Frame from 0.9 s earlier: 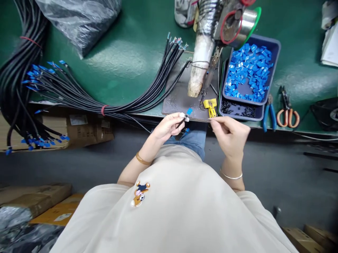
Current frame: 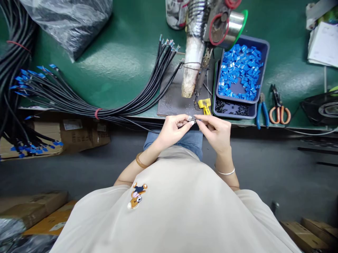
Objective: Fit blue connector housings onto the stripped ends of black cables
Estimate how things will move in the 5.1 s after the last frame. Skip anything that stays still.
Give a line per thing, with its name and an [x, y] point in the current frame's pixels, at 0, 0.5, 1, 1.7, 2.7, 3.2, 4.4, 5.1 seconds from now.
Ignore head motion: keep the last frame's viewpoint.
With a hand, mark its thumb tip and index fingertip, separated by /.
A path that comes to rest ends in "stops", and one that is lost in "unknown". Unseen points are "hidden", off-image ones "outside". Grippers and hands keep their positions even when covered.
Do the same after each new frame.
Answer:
black cable: [184, 123] [183, 120] [180, 119] [183, 113] [182, 113] [182, 112] [185, 110] [184, 109]
blue connector housing: [192, 113] [197, 114] [195, 114] [196, 107] stops
left hand: [195, 123]/[193, 125] [193, 120]/[191, 122] [191, 118]/[191, 119] [193, 111]/[190, 114] [192, 110]/[191, 113] [195, 109]/[191, 111] [197, 109]/[193, 110] [197, 108]/[192, 110]
right hand: [199, 122]/[195, 117] [195, 121]/[195, 120] [220, 114]/[224, 108] [199, 115]/[199, 117] [199, 113]/[199, 115] stops

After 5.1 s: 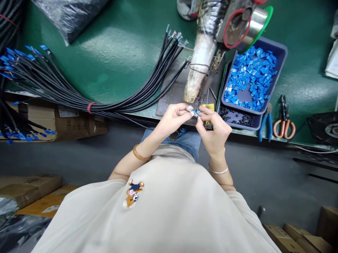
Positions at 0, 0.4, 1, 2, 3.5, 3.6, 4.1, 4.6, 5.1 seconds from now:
black cable: [185, 115] [184, 114] [185, 126] [183, 122] [177, 143] hidden hidden hidden hidden
blue connector housing: [198, 112] [199, 111] [203, 124] [196, 118] hidden hidden hidden hidden hidden
black cable: hidden hidden hidden hidden hidden hidden [168, 82] [176, 129] [183, 126]
thin metal rod: [208, 100] [208, 100] hidden hidden [258, 114] [251, 99] [250, 92] [242, 96] [209, 106]
left hand: [199, 115]/[193, 116] [198, 114]/[195, 114] [197, 126]/[193, 128] [195, 120]/[192, 122] [188, 145]/[191, 142] [185, 133]/[186, 130] [161, 98]/[160, 101] [165, 136]/[162, 137] [198, 126]/[196, 126]
right hand: [200, 119]/[198, 122] [200, 119]/[199, 122] [214, 123]/[211, 120] [221, 125]/[224, 119] [295, 141]/[273, 135] [267, 125]/[257, 128] [241, 118]/[248, 119] [265, 115]/[268, 118] [206, 125]/[206, 123]

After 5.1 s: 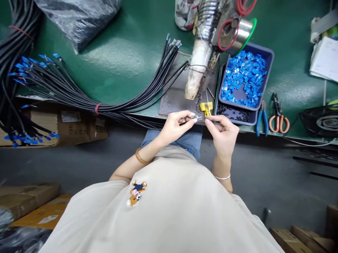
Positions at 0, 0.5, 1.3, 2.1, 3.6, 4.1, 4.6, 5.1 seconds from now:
black cable: [185, 122] [185, 124] [184, 124] [184, 120] [185, 122] [189, 141] [156, 123] [178, 118]
thin metal rod: [208, 103] [204, 106] [198, 109] hidden [204, 107] [233, 115] [251, 82] [250, 79]
left hand: [198, 122]/[197, 122] [194, 122]/[191, 124] [196, 124]/[190, 126] [195, 121]/[190, 123] [195, 123]/[193, 124] [195, 142]/[191, 145] [166, 122]/[161, 123] [185, 116]/[185, 118]
right hand: [206, 120]/[206, 118] [197, 121]/[197, 123] [195, 122]/[195, 124] [200, 123]/[195, 117] [198, 118]/[197, 120] [249, 125]/[252, 118] [253, 91]/[257, 92] [255, 92]/[254, 92]

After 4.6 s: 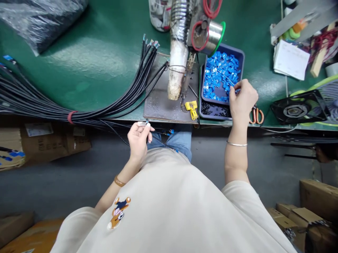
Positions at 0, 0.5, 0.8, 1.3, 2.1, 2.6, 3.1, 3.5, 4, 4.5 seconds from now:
black cable: [143, 126] [164, 120] [169, 119] [170, 119] [172, 121] [172, 122] [172, 122] [172, 122] [171, 119] [173, 115]
blue connector housing: hidden hidden [208, 112] [180, 115] [184, 113] [184, 114] [184, 116] [183, 117] [183, 114] [183, 111]
thin metal rod: [229, 81] [228, 78] [201, 107] [196, 107] [188, 106] [188, 106] [189, 105] [188, 106] [189, 105] [189, 102]
left hand: [152, 125]/[148, 126] [171, 117]/[171, 119] [179, 116]/[177, 117] [182, 117]/[176, 118] [184, 118]/[179, 121] [182, 118]/[178, 120] [182, 118]/[178, 120] [182, 119]/[179, 121] [182, 117]/[177, 119] [182, 113]/[179, 115]
right hand: [232, 88]/[235, 89] [233, 89]/[232, 89] [210, 110]/[215, 113] [187, 120]/[185, 120] [192, 116]/[192, 117] [192, 116]/[193, 118] [191, 118]/[192, 119] [192, 118]/[192, 118] [188, 120]/[188, 121] [188, 118]/[188, 121]

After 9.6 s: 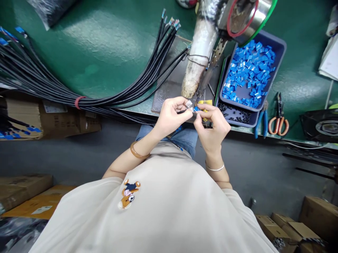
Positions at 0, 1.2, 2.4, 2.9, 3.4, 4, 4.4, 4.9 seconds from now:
black cable: [182, 112] [182, 111] [178, 115] [179, 114] [180, 114] [182, 122] [177, 130] [178, 128]
blue connector housing: [196, 109] [195, 110] [195, 112] [193, 111] [195, 110] [199, 122] [193, 124] [195, 121]
left hand: [192, 112]/[191, 112] [194, 114]/[188, 113] [193, 113]/[190, 113] [192, 111]/[191, 113] [190, 111]/[191, 113] [196, 122]/[190, 123] [190, 129]/[186, 136] [189, 128]/[185, 132]
right hand: [199, 115]/[198, 119] [198, 117]/[197, 120] [198, 115]/[196, 118] [198, 115]/[195, 118] [198, 115]/[196, 118] [199, 125]/[199, 126] [198, 120]/[202, 123] [193, 129]/[190, 121]

